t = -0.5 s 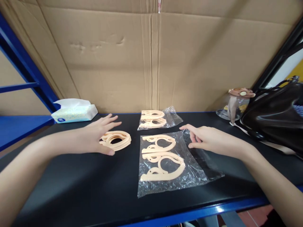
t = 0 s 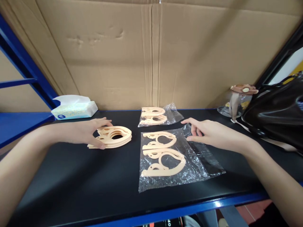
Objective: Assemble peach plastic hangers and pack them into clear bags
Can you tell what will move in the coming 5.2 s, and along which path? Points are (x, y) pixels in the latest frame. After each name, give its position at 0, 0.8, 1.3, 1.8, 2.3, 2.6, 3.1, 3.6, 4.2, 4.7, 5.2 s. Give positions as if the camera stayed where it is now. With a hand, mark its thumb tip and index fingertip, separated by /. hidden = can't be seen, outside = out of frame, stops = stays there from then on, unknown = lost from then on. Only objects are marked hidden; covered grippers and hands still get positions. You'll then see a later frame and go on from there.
peach folding plastic hanger: (113, 134) (159, 135) (160, 135) (165, 140) (208, 133) (197, 138) (194, 138) (183, 140) (169, 141) (161, 142) (158, 141)
clear plastic bag of hangers: (174, 158) (174, 158) (174, 158) (174, 158) (174, 158) (174, 158) (178, 162) (178, 163) (177, 162) (174, 161) (170, 159)
left hand: (108, 137)/(113, 124) (152, 152)/(152, 122) (150, 149)/(151, 122) (159, 155)/(157, 126) (141, 139)/(148, 137) (139, 138)/(148, 138) (141, 139)/(149, 142) (140, 139)/(149, 142) (142, 137)/(143, 139) (142, 136)/(142, 139) (144, 134)/(144, 136)
right hand: (188, 139)/(182, 126) (176, 134)/(180, 141) (177, 134)/(182, 141) (170, 155)/(164, 124) (211, 141)/(199, 122) (202, 147)/(193, 132) (201, 147)/(194, 133) (190, 147)/(189, 136) (185, 145)/(186, 133) (175, 147)/(179, 135) (172, 146)/(169, 131)

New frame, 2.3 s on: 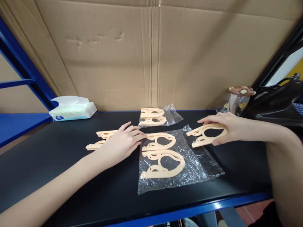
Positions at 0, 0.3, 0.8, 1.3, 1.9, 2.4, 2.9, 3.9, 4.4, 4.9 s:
peach folding plastic hanger: (207, 134) (196, 139) (193, 139) (182, 141) (168, 142) (160, 144) (157, 142) (156, 141) (156, 141) hidden
peach folding plastic hanger: (105, 139) (105, 139) (105, 139) (105, 139) (105, 139) (105, 139) (105, 139) (105, 139) (113, 135) (157, 141)
left hand: (140, 140)/(147, 138) (138, 140)/(147, 140) (140, 141)/(148, 143) (139, 140)/(148, 143) (142, 138)/(142, 140) (141, 137)/(141, 140) (143, 135)/(143, 138) (105, 146)/(113, 126) (109, 140)/(114, 127) (157, 155)/(154, 126)
right hand: (211, 142)/(198, 123) (201, 148)/(192, 133) (200, 148)/(194, 134) (189, 148)/(188, 137) (184, 146)/(185, 134) (174, 148)/(178, 136) (171, 147)/(168, 132) (176, 143)/(169, 129) (185, 135)/(175, 127) (173, 139)/(172, 142)

